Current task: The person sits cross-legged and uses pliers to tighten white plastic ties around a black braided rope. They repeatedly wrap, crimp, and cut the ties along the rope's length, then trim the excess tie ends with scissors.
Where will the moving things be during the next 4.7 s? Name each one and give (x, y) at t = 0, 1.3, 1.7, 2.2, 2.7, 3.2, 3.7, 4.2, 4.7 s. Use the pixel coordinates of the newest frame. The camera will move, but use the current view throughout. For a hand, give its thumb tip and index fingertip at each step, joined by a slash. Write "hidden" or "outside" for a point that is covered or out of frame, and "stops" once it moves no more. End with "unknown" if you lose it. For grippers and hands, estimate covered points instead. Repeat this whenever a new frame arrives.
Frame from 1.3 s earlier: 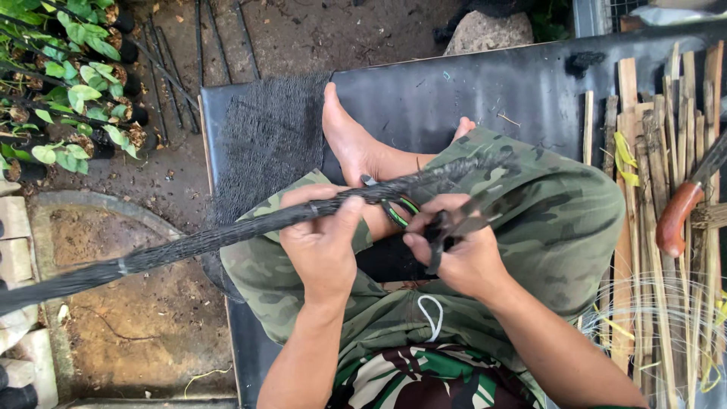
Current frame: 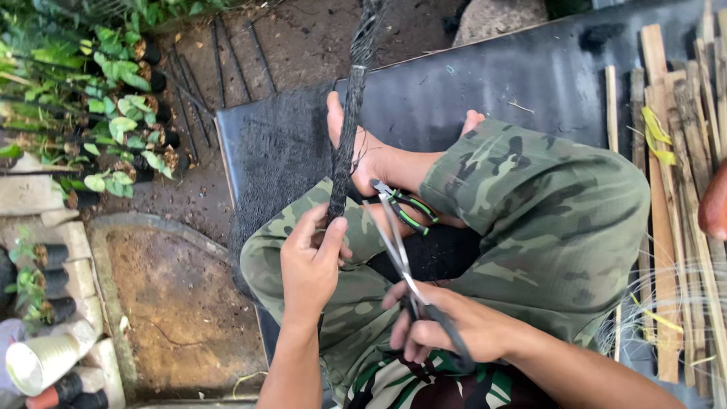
black mesh-wrapped rope-like stick: (352, 108) (395, 234) (397, 215) (390, 203) (398, 204) (309, 270) (327, 157) (316, 88) (380, 256)
metal scissors with black handles: (413, 290) (500, 139) (480, 144) (442, 245) (432, 239) (438, 177) (389, 184) (432, 143) (461, 141)
left hand: (341, 223)/(336, 208) (356, 296)/(357, 281) (396, 231)/(405, 229) (383, 217)/(389, 228) (389, 221)/(385, 237) (451, 292)/(444, 290) (414, 268)/(415, 257) (305, 145)/(307, 130) (352, 299)/(356, 278)
right hand: (418, 330)/(391, 307) (431, 184)/(451, 156) (406, 211)/(423, 178) (440, 307)/(435, 233) (436, 286)/(434, 238) (418, 230)/(412, 201) (367, 239)/(370, 212) (373, 189)/(394, 162) (402, 181)/(420, 157)

